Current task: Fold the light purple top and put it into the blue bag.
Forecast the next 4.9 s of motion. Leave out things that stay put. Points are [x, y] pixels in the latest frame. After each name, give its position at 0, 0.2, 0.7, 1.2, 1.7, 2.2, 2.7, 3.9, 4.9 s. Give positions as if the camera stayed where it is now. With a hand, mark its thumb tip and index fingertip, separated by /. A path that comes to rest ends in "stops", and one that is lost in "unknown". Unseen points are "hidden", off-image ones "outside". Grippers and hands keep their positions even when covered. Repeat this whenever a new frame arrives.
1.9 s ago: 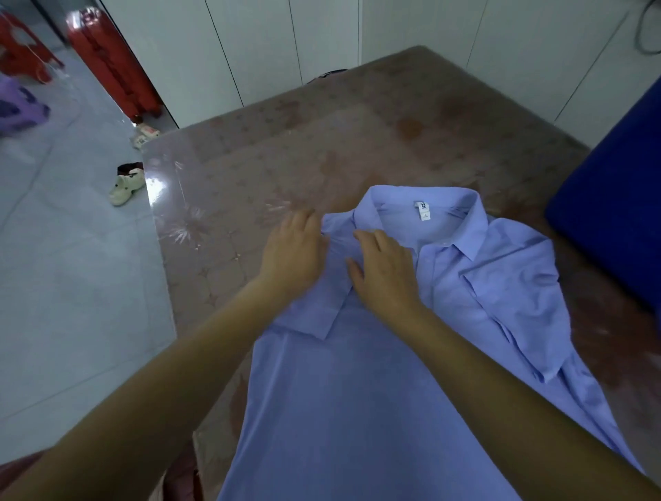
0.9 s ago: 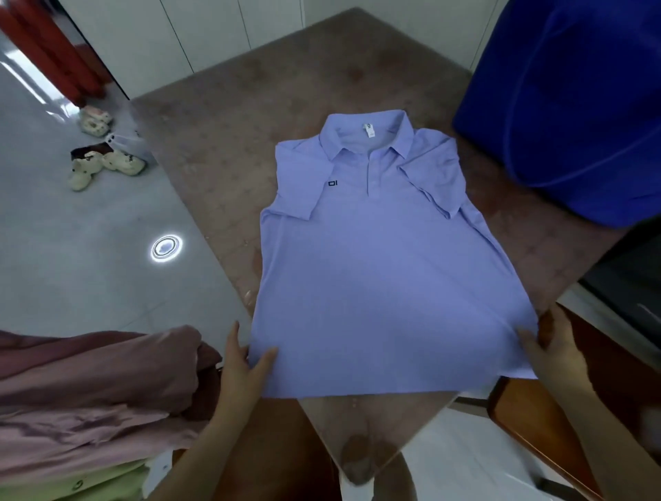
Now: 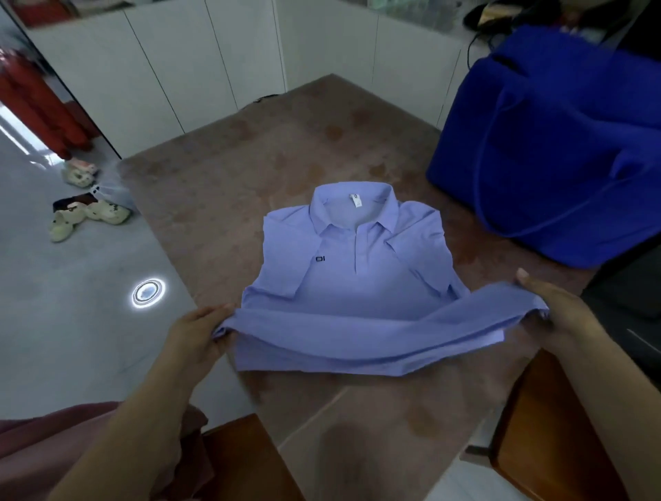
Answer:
light purple polo shirt: [367, 310] [359, 271] [357, 263] [358, 265] [358, 260] [358, 261] [357, 256] [362, 341] [402, 339]
left hand: [227, 308]/[232, 306] [229, 238]/[231, 233] [308, 250]/[304, 251] [294, 226]/[287, 218] [277, 197]/[271, 195] [321, 221]/[314, 219] [344, 252]/[339, 241] [262, 354]/[242, 328] [358, 319]/[337, 276]
right hand: [513, 268]/[511, 273] [474, 209]/[473, 210] [414, 243]/[416, 222] [419, 207]/[410, 195] [424, 189]/[429, 174] [378, 207]/[382, 207] [374, 243]/[378, 227] [451, 366]/[467, 323] [377, 312]/[392, 282]

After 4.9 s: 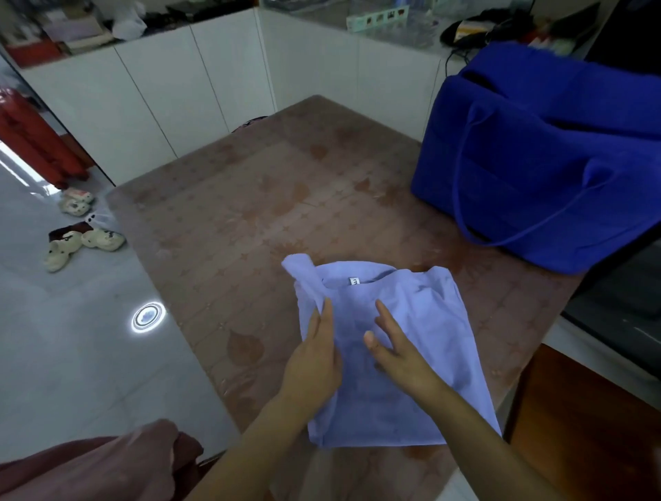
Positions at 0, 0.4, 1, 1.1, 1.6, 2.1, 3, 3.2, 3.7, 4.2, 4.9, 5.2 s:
light purple polo shirt: [387, 356] [412, 348] [421, 356] [415, 356] [415, 356] [416, 354] [413, 350] [420, 346] [438, 330] [417, 330] [423, 339] [433, 377]
right hand: [360, 330]/[376, 299] [457, 302]/[455, 305] [444, 329]/[451, 313] [433, 344]/[435, 332] [452, 330]/[473, 311] [445, 348]/[462, 302] [481, 438]/[456, 395] [486, 409]/[469, 387] [493, 305]/[501, 333] [427, 323]/[432, 300] [443, 323]/[480, 303] [474, 361]/[503, 322]

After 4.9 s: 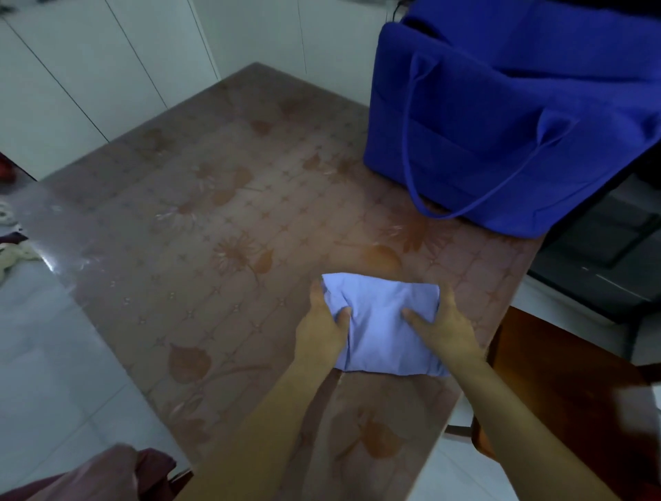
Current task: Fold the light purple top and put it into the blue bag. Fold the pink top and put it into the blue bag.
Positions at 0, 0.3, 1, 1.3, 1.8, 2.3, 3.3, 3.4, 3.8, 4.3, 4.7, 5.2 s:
light purple polo shirt: [384, 325] [393, 369] [603, 261] outside [537, 57] [498, 149] hidden hidden hidden hidden hidden hidden
pink top with rabbit design: [98, 475] [98, 475] [98, 475] [98, 475] [98, 475] [98, 475] [98, 475] [98, 475] [98, 475] [98, 475] [98, 475] outside
left hand: [346, 305]/[314, 274] [334, 342]/[329, 293] [520, 248]/[504, 201] [636, 40]/outside [522, 48]/outside [478, 148]/[487, 119] [531, 63]/[510, 56] [529, 79]/[509, 60] [505, 394]/[435, 333] outside outside outside
right hand: [404, 306]/[441, 279] [435, 346]/[463, 301] outside outside [575, 54]/[554, 42] [535, 161]/[528, 167] [592, 49]/[568, 45] [636, 60]/[621, 35] outside/[585, 277] outside outside outside

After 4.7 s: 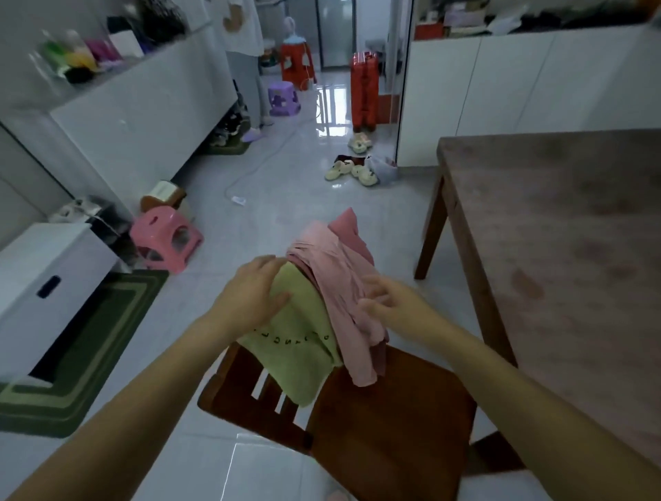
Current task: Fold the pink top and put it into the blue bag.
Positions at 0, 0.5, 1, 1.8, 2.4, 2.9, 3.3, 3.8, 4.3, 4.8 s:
pink top with rabbit design: [341, 289] [344, 297] [353, 255] [485, 282] [635, 340] outside outside outside outside [647, 341]
left hand: [292, 291]/[286, 255] [289, 278]/[286, 248] [306, 235]/[293, 202] [579, 150]/[528, 174] [561, 329]/[547, 290] outside outside outside outside [603, 348]/[611, 286]
right hand: [357, 297]/[359, 273] [325, 257]/[333, 248] [357, 172]/[350, 184] [561, 203]/[609, 152] outside outside outside outside outside outside

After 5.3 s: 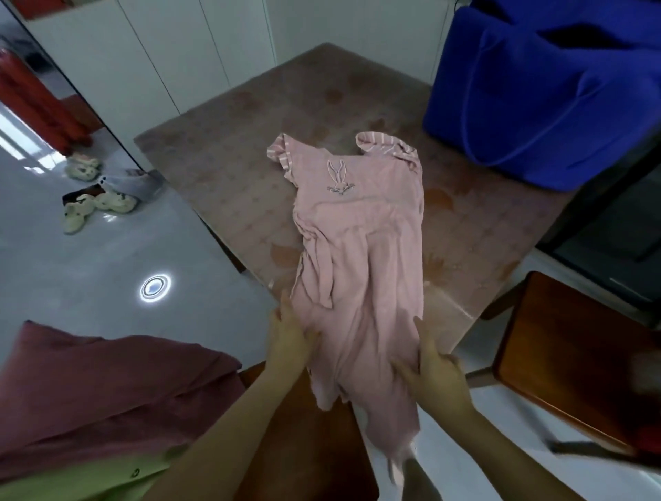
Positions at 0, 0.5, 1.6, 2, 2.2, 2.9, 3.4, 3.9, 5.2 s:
pink top with rabbit design: [362, 274] [368, 251] [370, 245] [375, 253] [375, 253] [361, 245] [365, 243] [367, 254] [444, 199]
left hand: [317, 322]/[285, 288] [282, 236]/[266, 196] [320, 295]/[312, 259] [329, 251]/[310, 217] [324, 204]/[305, 171] [326, 162]/[325, 137] [327, 159]/[308, 162] [308, 197]/[302, 187] outside
right hand: [392, 353]/[419, 314] [466, 257]/[487, 213] [453, 298]/[458, 255] [463, 287]/[472, 242] [419, 208]/[422, 166] [379, 137]/[380, 116] [383, 140]/[377, 116] [387, 161]/[395, 154] outside

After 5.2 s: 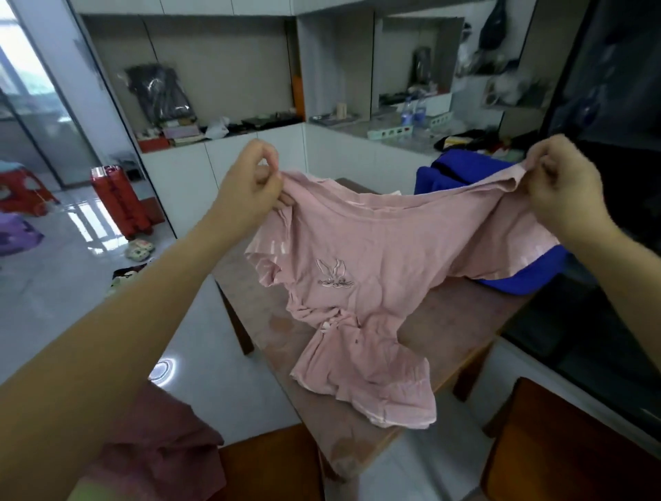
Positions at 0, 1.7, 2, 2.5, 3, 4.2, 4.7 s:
pink top with rabbit design: [372, 274] hidden [351, 262] [351, 268] [356, 318] [358, 345] [356, 353]

